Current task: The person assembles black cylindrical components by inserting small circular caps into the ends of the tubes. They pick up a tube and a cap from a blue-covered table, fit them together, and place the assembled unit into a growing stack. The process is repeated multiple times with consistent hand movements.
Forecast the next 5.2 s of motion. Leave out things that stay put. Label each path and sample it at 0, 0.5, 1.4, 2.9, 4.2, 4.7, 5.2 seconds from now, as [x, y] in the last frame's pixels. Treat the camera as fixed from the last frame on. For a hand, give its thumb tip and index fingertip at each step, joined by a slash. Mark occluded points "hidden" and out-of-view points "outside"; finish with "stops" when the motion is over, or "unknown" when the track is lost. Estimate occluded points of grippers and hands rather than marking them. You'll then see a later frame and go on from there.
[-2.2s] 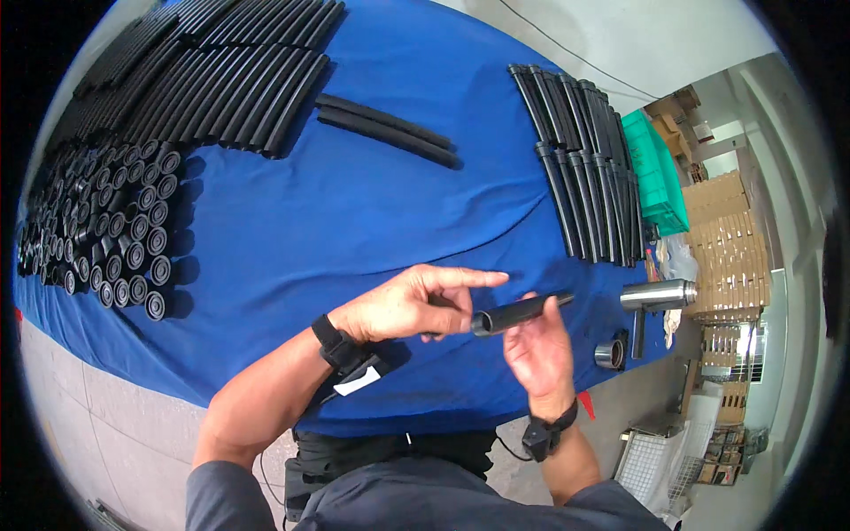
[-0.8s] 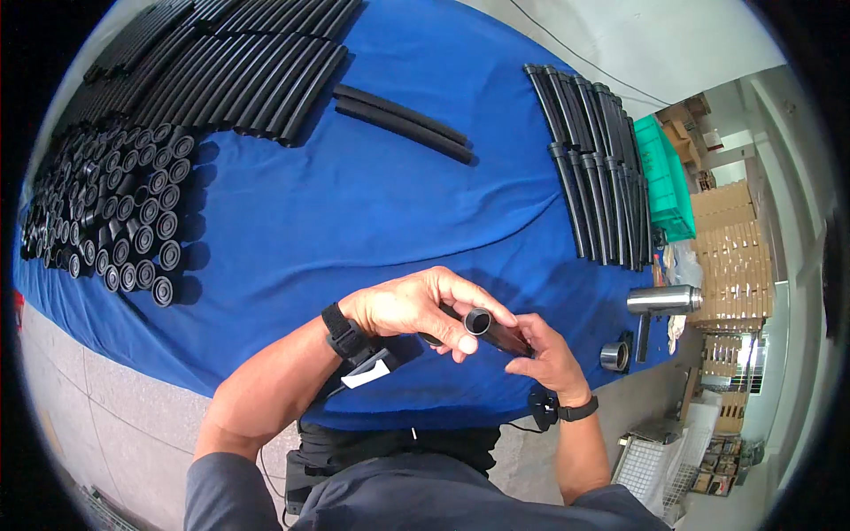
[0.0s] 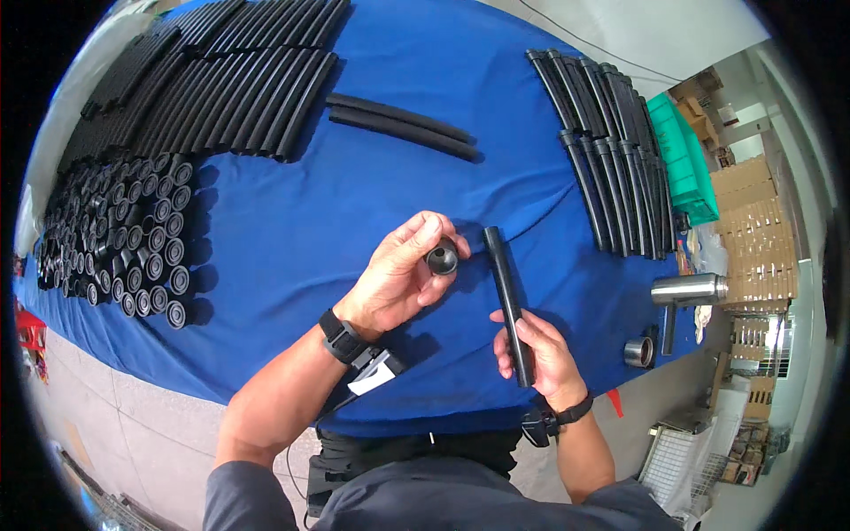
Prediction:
black plastic tube: [509, 305] [509, 307] [434, 319] [442, 310] [430, 327] [454, 321] [452, 316]
round black end cap: [442, 259] [442, 272] [394, 230] [399, 228] [363, 244] [399, 229] [398, 243]
left hand: [427, 214]/[451, 228] [434, 217]/[465, 261] [363, 182]/[405, 219] [353, 175]/[410, 198] [347, 179]/[374, 211] [425, 216]/[420, 232] [410, 211]/[404, 234]
right hand: [522, 318]/[497, 318] [522, 319]/[497, 316] [458, 343]/[430, 337] [452, 339]/[441, 332] [447, 367]/[433, 363] [474, 353]/[447, 355] [461, 352]/[471, 329]

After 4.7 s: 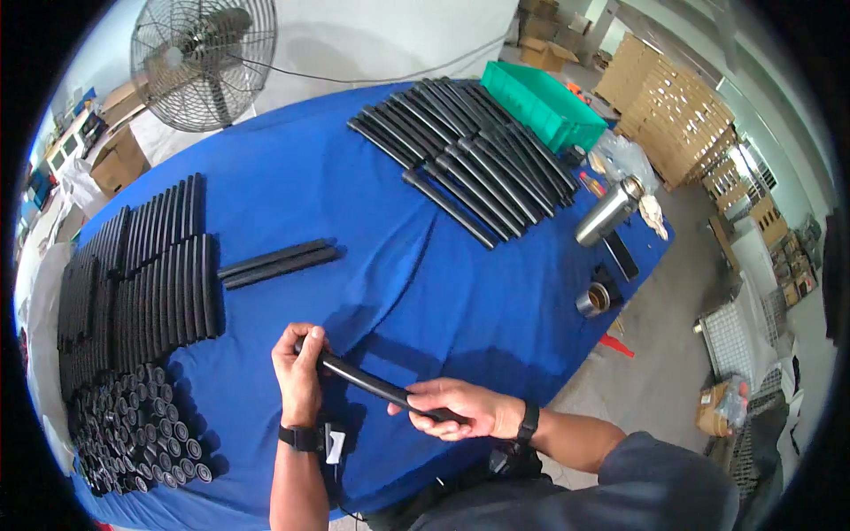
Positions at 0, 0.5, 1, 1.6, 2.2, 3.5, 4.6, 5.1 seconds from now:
black plastic tube: [380, 388] [380, 384] [384, 372] [389, 367] [387, 364] [385, 364] [387, 364] [385, 354]
round black end cap: [303, 346] [310, 356] [313, 344] [315, 342] [311, 340] [312, 339] [309, 329] [307, 323]
left hand: [314, 327]/[320, 339] [304, 329]/[310, 347] [317, 322]/[326, 342] [329, 322]/[330, 342] [320, 318]/[326, 337] [323, 319]/[326, 338] [317, 310]/[326, 326] [319, 305]/[323, 318]
right hand: [406, 403]/[394, 414] [405, 406]/[404, 384] [421, 393]/[418, 366] [432, 387]/[425, 371] [439, 378]/[430, 373] [440, 379]/[427, 369] [442, 371]/[423, 388] [439, 370]/[422, 379]

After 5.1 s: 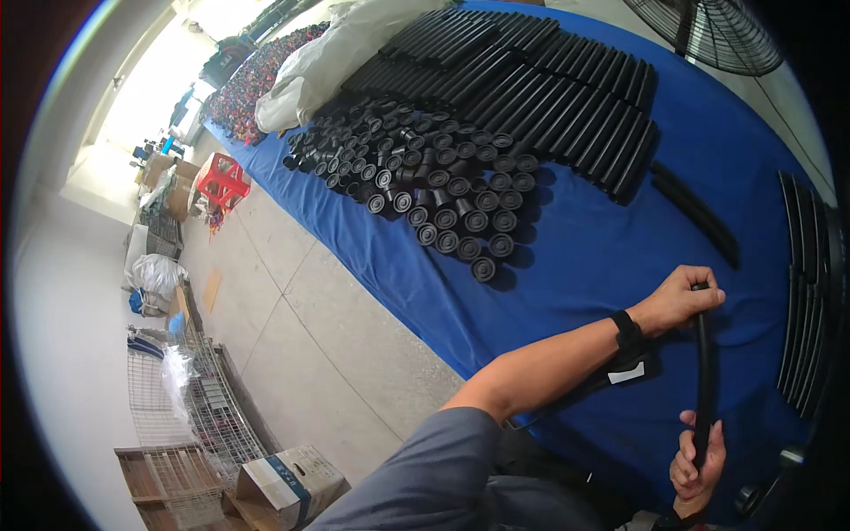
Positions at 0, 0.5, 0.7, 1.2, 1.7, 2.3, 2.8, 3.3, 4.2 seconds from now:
black plastic tube: [707, 374] [705, 375] [708, 376] [706, 379] [705, 374] [694, 374] [702, 359] hidden [821, 243]
round black end cap: [700, 289] [698, 291] [698, 291] [698, 295] [695, 298] [681, 291] [695, 279] hidden [819, 203]
left hand: [723, 294]/[711, 301] [721, 296]/[709, 302] [722, 299]/[710, 305] [722, 304]/[711, 308] [720, 305]/[709, 308] [711, 298]/[705, 301] [713, 307]/[716, 261] [707, 321]/[711, 301] [704, 327]/[708, 309]
right hand: [705, 424]/[689, 414] [699, 420]/[693, 412] [711, 417]/[689, 413] [713, 413]/[691, 415] [702, 418]/[700, 404] [705, 411]/[680, 413] [698, 408]/[715, 402] unknown

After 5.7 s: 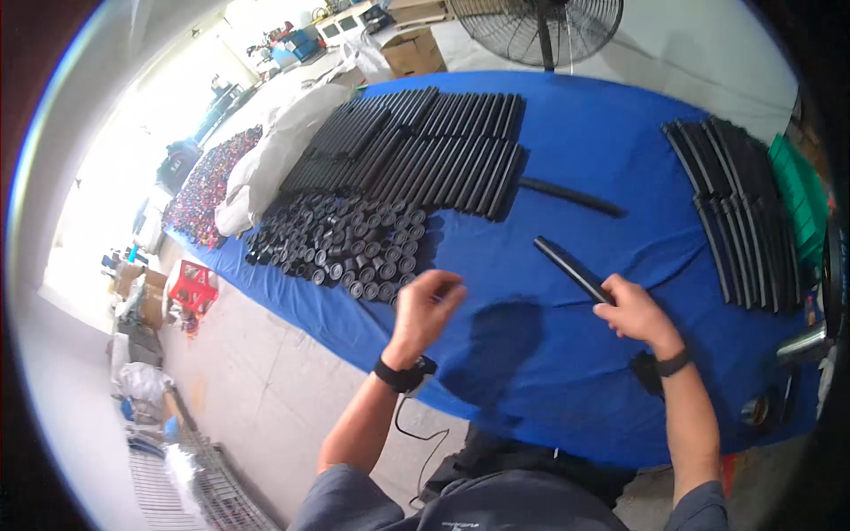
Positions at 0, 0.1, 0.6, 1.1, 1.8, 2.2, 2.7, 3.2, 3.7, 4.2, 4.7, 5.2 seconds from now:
black plastic tube: [582, 277] [594, 297] [593, 306] [633, 298] [625, 348] [624, 342] [690, 325] [633, 327] [651, 344] [647, 351] [650, 352] [604, 345]
round black end cap: hidden hidden [401, 300] [575, 288] [592, 336] [590, 325] [587, 319] [599, 325] [593, 340] [602, 296] [601, 300] [586, 283]
left hand: [461, 290]/[457, 278] [423, 287]/[414, 282] [410, 304]/[388, 290] [590, 261]/[600, 264] [599, 348]/[635, 342] [596, 336]/[632, 329] [611, 304]/[614, 324] [616, 339]/[643, 318] [615, 341]/[651, 323] [598, 262]/[615, 281] [598, 264]/[613, 291] [569, 240]/[612, 269]
right hand: [600, 309]/[605, 295] [609, 324]/[607, 302] [604, 337]/[601, 320] [645, 332]/[635, 317] [635, 372]/[650, 349] [635, 371]/[647, 353] [661, 341]/[674, 318] [662, 339]/[643, 345] [646, 363]/[662, 341] [664, 346]/[644, 353] [662, 356]/[649, 356] [615, 357]/[596, 358]

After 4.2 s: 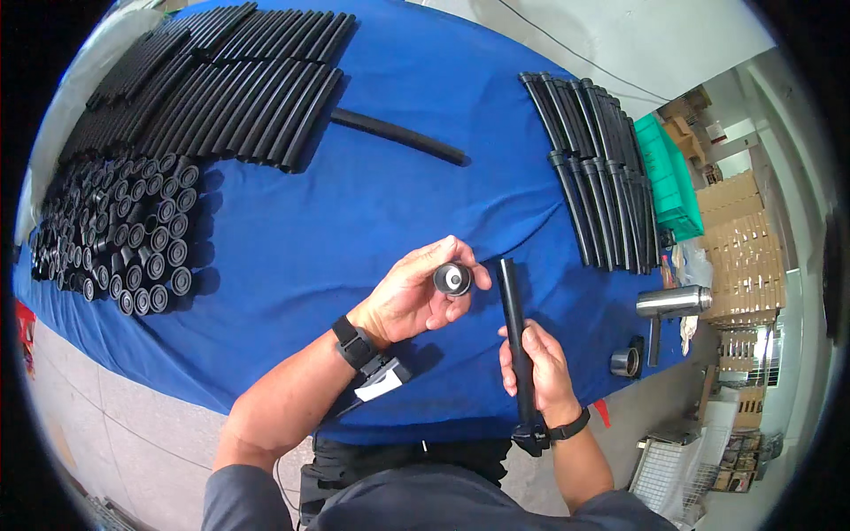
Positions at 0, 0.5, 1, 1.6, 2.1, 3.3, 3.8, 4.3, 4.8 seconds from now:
black plastic tube: [517, 340] [522, 342] [461, 343] [449, 344] [450, 323] [455, 328] [457, 331] [463, 330] [462, 324]
round black end cap: [453, 279] [451, 284] [425, 261] [413, 260] [414, 252] [406, 239] [407, 249] [423, 246] [421, 245]
left hand: [445, 233]/[469, 258] [444, 236]/[466, 270] [400, 201]/[460, 240] [403, 212]/[423, 255] [392, 195]/[424, 228] [438, 240]/[427, 248] [442, 251]/[428, 258] [457, 249]/[447, 253] [454, 239]/[444, 252]
right hand: [531, 326]/[504, 333] [530, 338]/[510, 336] [477, 351]/[448, 351] [456, 348]/[434, 355] [448, 345]/[454, 327] [482, 359]/[446, 345] [483, 370]/[445, 352] [487, 363]/[464, 343] [476, 372]/[457, 357]

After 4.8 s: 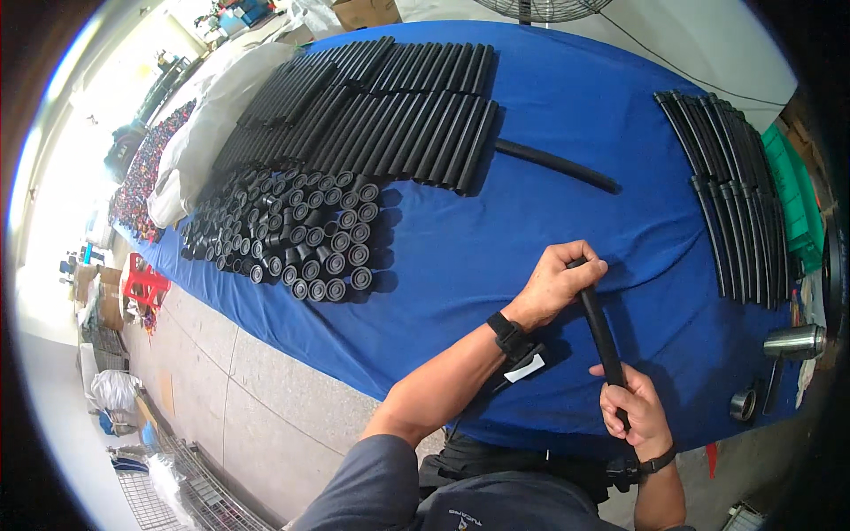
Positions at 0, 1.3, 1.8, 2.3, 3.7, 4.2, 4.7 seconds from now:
left hand: [604, 264]/[596, 275] [603, 253]/[598, 270] [610, 260]/[602, 275] [596, 255]/[588, 278] stops
right hand: [608, 389]/[595, 373] [609, 385]/[605, 375] [613, 395]/[603, 380] [619, 398]/[597, 388] [612, 381]/[628, 364] [608, 387]/[609, 374] [608, 390]/[602, 382]

